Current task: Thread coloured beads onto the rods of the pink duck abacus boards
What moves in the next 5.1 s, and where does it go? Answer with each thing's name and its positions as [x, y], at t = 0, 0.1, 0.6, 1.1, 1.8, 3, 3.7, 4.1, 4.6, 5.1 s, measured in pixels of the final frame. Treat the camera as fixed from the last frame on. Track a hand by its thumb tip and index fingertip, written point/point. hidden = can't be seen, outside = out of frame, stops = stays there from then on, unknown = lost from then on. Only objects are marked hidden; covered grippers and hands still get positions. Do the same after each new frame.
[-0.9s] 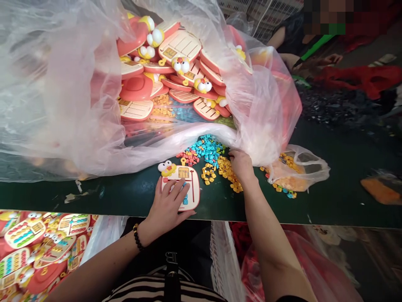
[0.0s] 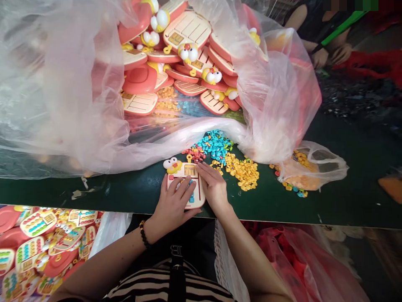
green bead: hidden hidden hidden hidden [198, 164] [200, 193] stops
green bead: hidden hidden hidden hidden hidden [228, 158] [196, 169] [199, 187] stops
right hand: [199, 172]/[191, 168] [200, 170]/[192, 167] [199, 176]/[190, 174] [230, 147]/[227, 145] [200, 165]/[194, 165] [226, 160]/[221, 160] [198, 172]/[191, 171] [230, 153]/[225, 153] [230, 146]/[225, 143] [200, 166]/[195, 162]

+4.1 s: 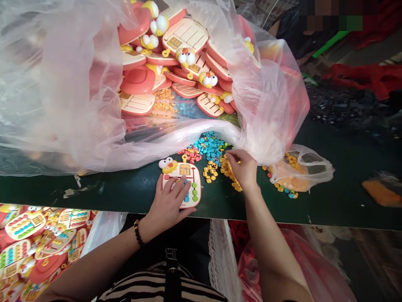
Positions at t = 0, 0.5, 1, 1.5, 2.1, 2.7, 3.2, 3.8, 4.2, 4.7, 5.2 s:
green bead: hidden hidden [195, 164] [194, 182] stops
yellow bead: hidden hidden hidden hidden hidden [229, 171] [198, 169] [192, 166] [191, 165] [192, 166] hidden
right hand: [224, 154]/[219, 154] [225, 148]/[220, 144] [195, 166]/[190, 162] [216, 173]/[213, 170] [227, 175]/[224, 173] [232, 170]/[229, 166] [199, 170]/[196, 167] [193, 169]/[188, 165] [192, 165]/[189, 167] [191, 166]/[191, 166] [186, 168]/[190, 166]

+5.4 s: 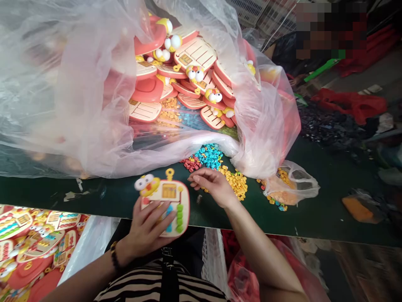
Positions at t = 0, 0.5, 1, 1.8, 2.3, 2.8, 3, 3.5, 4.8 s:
pink duck abacus board: [143, 111] [143, 111] [148, 111] [177, 210] [180, 201] [180, 202] [181, 200] [178, 199] [182, 197]
left hand: [175, 232]/[177, 214] [62, 238]/[45, 235] [156, 121]/[150, 111] [167, 224]/[184, 219] [184, 231]/[185, 202] [184, 226]/[184, 192] [185, 224]/[183, 192] [186, 225]/[179, 193] [185, 221]/[182, 194]
right hand: [192, 178]/[189, 179] [202, 191]/[200, 185] [205, 197]/[200, 193] [197, 172]/[191, 170] [193, 184]/[186, 181] [184, 194]/[176, 194] [189, 173]/[185, 172] [192, 184]/[187, 178] [200, 175]/[195, 173]

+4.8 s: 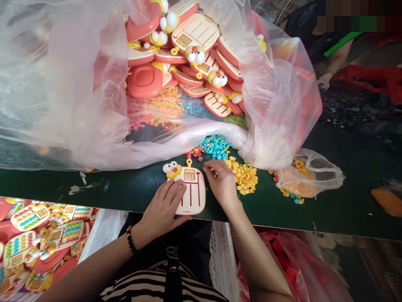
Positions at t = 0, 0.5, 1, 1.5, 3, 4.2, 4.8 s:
right hand: [205, 166]/[199, 164] [189, 194]/[182, 182] [199, 164]/[195, 160] [195, 186]/[194, 174] [213, 178]/[209, 172] [188, 199]/[179, 183] [202, 176]/[198, 171]

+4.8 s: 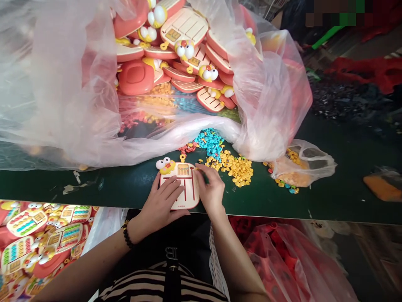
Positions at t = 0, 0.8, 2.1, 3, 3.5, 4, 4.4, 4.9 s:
left hand: [188, 210]/[185, 188] [187, 207]/[189, 180] [186, 207]/[181, 179] [186, 206]/[185, 181] [183, 204]/[183, 176] [189, 208]/[185, 182] stops
right hand: [197, 170]/[194, 165] [202, 161]/[198, 157] [201, 173]/[194, 162] [191, 175]/[186, 167] [180, 191]/[167, 184] [221, 152]/[216, 146] [201, 153]/[199, 152] [190, 166]/[184, 162]

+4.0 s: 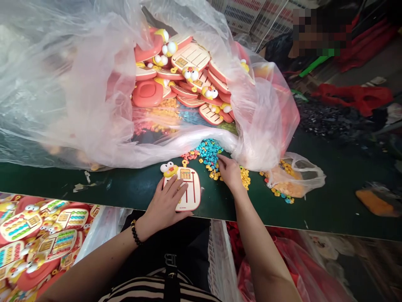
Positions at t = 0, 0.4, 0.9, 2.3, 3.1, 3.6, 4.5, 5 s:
blue bead: hidden [198, 159] hidden hidden hidden hidden [186, 198] [186, 198]
blue bead: hidden hidden hidden hidden hidden hidden [203, 167] [192, 172]
right hand: [220, 160]/[215, 154] [202, 160]/[200, 159] [192, 171]/[187, 167] [195, 168]/[191, 170] [190, 178]/[192, 166] [189, 184]/[190, 172] [202, 168]/[198, 165] [193, 174]/[191, 168]

